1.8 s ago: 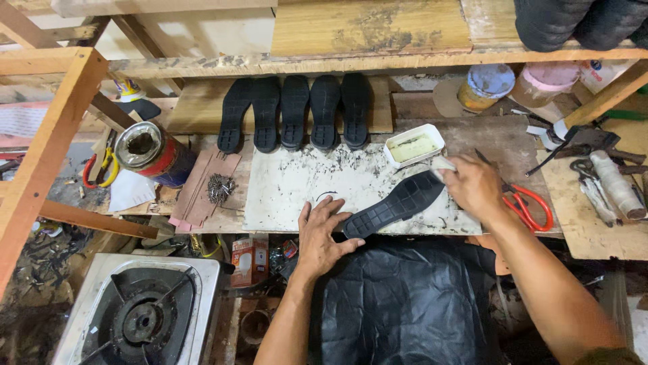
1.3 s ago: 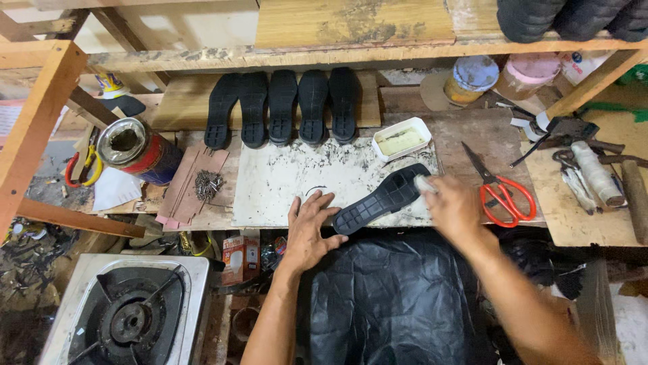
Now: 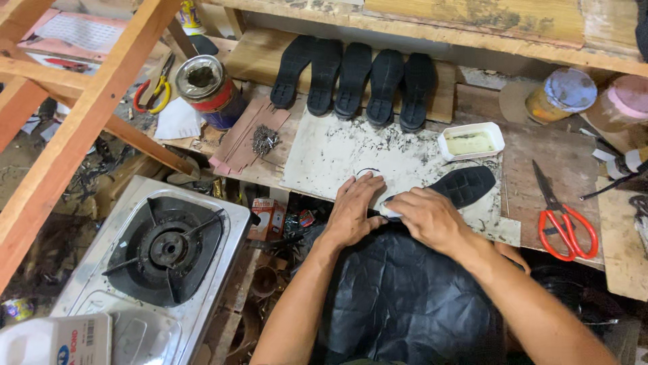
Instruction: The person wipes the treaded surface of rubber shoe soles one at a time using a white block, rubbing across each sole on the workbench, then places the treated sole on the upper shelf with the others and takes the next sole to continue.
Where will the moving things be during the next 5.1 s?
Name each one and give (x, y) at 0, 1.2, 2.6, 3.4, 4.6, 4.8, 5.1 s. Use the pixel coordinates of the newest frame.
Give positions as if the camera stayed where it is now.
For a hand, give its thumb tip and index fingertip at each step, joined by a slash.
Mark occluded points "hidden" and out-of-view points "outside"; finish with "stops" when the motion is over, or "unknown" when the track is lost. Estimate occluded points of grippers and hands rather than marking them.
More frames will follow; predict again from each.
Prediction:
white wiping block: (389, 210) (459, 208) (504, 191) (453, 276) (446, 271) stops
black rubber sole: (448, 193) (447, 191) (442, 204) (293, 78) (295, 68) stops
left hand: (382, 224)/(382, 185) (400, 210)/(396, 200) (414, 232)/(410, 215) (290, 112)/(278, 96) (311, 93)/(297, 67) (314, 97)/(302, 76) (328, 89)/(319, 58)
right hand: (400, 216)/(389, 205) (455, 209)/(459, 199) (507, 197)/(507, 186) (454, 281)/(456, 271) (434, 263)/(441, 252) (438, 266)/(444, 255) (444, 272)/(448, 257)

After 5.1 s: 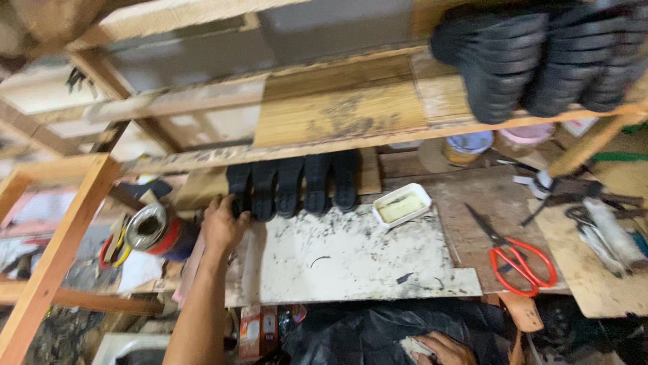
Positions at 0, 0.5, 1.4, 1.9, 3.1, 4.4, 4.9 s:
white wiping block: (416, 350) (430, 354) (468, 357) (452, 355) (404, 356) (429, 242) (399, 226)
stack of black rubber soles: (491, 63) (491, 63) (484, 63) (353, 235) (242, 271) (233, 280) (233, 280)
left hand: (248, 213)/(232, 192) (393, 141)/(386, 119) outside/(557, 11) (389, 232)/(375, 169) (215, 298)/(209, 276) (358, 325)/(345, 289) (355, 321)/(342, 288)
right hand: (413, 351)/(412, 333) (431, 362)/(430, 342) (469, 353)/(466, 336) (456, 362)/(453, 344) (405, 361)/(406, 347) (425, 247)/(431, 240) (396, 238)/(398, 226)

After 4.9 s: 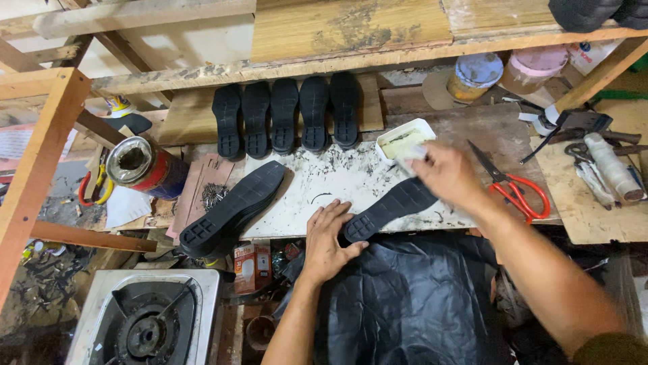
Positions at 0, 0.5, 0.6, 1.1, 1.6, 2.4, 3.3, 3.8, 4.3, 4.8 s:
white wiping block: (413, 153) (405, 132) (404, 131) (420, 128) (434, 161) (400, 216) (344, 227) (369, 234) (366, 230) (415, 179)
black rubber sole: (391, 208) (390, 205) (389, 205) (389, 207) (393, 204) (391, 203) (384, 201) (376, 209) (379, 210) (369, 228)
left hand: (364, 247)/(351, 217) (365, 259)/(350, 221) (363, 259)/(350, 221) (363, 259)/(350, 223) (366, 257)/(352, 222) (369, 252)/(354, 218) (354, 249)/(332, 207) (351, 250)/(338, 219) (360, 251)/(342, 222) (355, 265)/(336, 238)
right hand: (410, 164)/(412, 153) (410, 134)/(413, 126) (409, 135)/(414, 127) (418, 136)/(423, 129) (436, 167)/(434, 156) (411, 215)/(409, 204) (357, 232)/(344, 222) (381, 241)/(365, 231) (369, 233)/(370, 222) (411, 182)/(415, 169)

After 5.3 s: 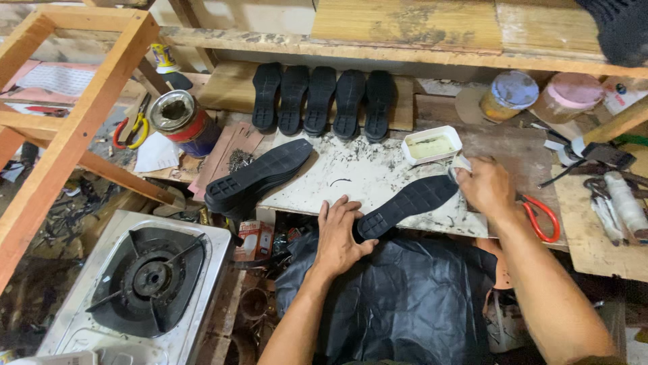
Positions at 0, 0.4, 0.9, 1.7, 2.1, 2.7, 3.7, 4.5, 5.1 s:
white wiping block: (460, 165) (448, 199) (438, 261) (431, 261) (423, 262) (423, 264) (500, 240) (454, 189) (398, 195)
black rubber sole: (406, 206) (407, 206) (412, 210) (377, 99) stops
black rubber sole: (258, 172) (258, 172) (258, 172) (258, 172) (258, 172) (269, 169) (409, 204) stops
left hand: (374, 245)/(360, 216) (380, 244)/(366, 216) (373, 237)/(370, 220) (378, 115)/(367, 105) (382, 123)/(373, 114) (289, 182)/(281, 158) (386, 225)/(397, 207) (373, 246)/(383, 219) (376, 239)/(373, 206)
right hand: (456, 169)/(462, 166) (451, 205)/(452, 196) (435, 266)/(438, 259) (431, 266)/(433, 256) (425, 266)/(428, 254) (424, 268)/(426, 257) (497, 246)/(494, 242) (453, 191)/(463, 188) (400, 200)/(401, 191)

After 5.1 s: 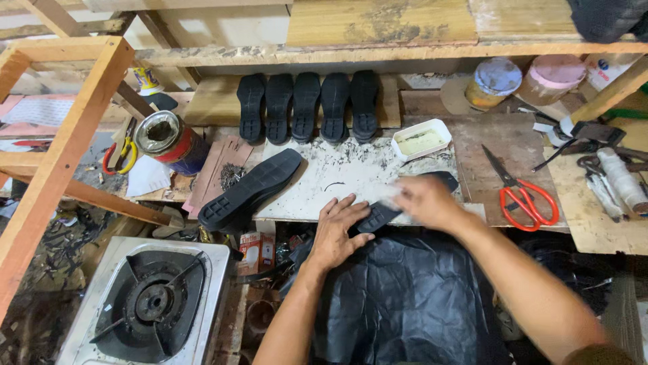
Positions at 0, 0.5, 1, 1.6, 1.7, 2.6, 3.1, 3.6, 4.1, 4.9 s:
white wiping block: (390, 195) (424, 132) (441, 150) (451, 172) (429, 190) (377, 194) (367, 227) (381, 220) (371, 219) (450, 163)
left hand: (373, 241)/(366, 208) (370, 238)/(362, 206) (371, 238)/(362, 205) (371, 237)/(363, 206) (371, 236)/(362, 205) (365, 236)/(348, 191) (358, 239)/(337, 189) (356, 236)/(337, 189) (358, 234)/(340, 190) (371, 237)/(355, 210)
right hand: (393, 199)/(393, 190) (426, 134)/(426, 125) (441, 157)/(444, 145) (448, 178)/(449, 169) (434, 196)/(434, 187) (379, 200)/(378, 192) (383, 225)/(363, 221) (394, 225)/(377, 215) (379, 222)/(377, 210) (446, 169)/(452, 163)

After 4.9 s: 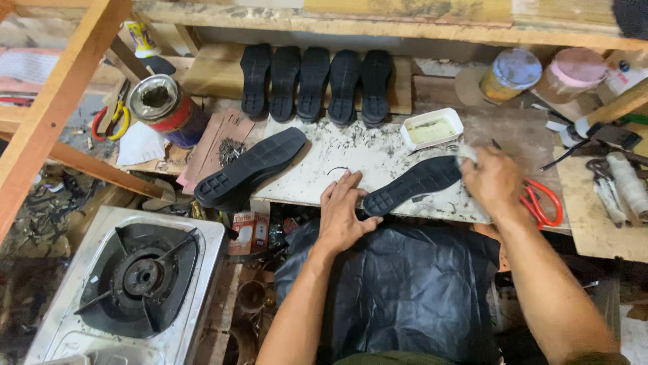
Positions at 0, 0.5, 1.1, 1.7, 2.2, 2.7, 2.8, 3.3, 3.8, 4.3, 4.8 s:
white wiping block: (467, 154) (473, 154) (428, 253) (415, 274) (424, 268) (420, 264) (420, 264) (425, 266) (428, 270) (485, 198) (399, 188)
black rubber sole: (412, 185) (415, 188) (406, 200) (380, 217) (337, 80) (324, 74) (325, 76) stops
black rubber sole: (251, 164) (251, 164) (251, 164) (251, 164) (251, 164) (251, 164) (251, 164) (259, 159) (333, 169) (406, 189) (406, 188)
left hand: (378, 225)/(363, 196) (378, 227)/(364, 198) (377, 240)/(365, 213) (349, 241)/(349, 224) (332, 113)/(320, 103) (349, 99)/(340, 94) (354, 104)/(345, 99) (245, 197)/(236, 166) (350, 208)/(345, 178) (377, 226)/(372, 189) (371, 225)/(364, 190)
right hand: (462, 160)/(468, 154) (473, 158)/(477, 152) (427, 260)/(433, 246) (414, 278)/(416, 266) (426, 273)/(428, 261) (422, 269)/(423, 257) (420, 268)/(422, 255) (427, 271)/(428, 258) (429, 273)/(430, 263) (483, 206)/(486, 195) (400, 192)/(401, 180)

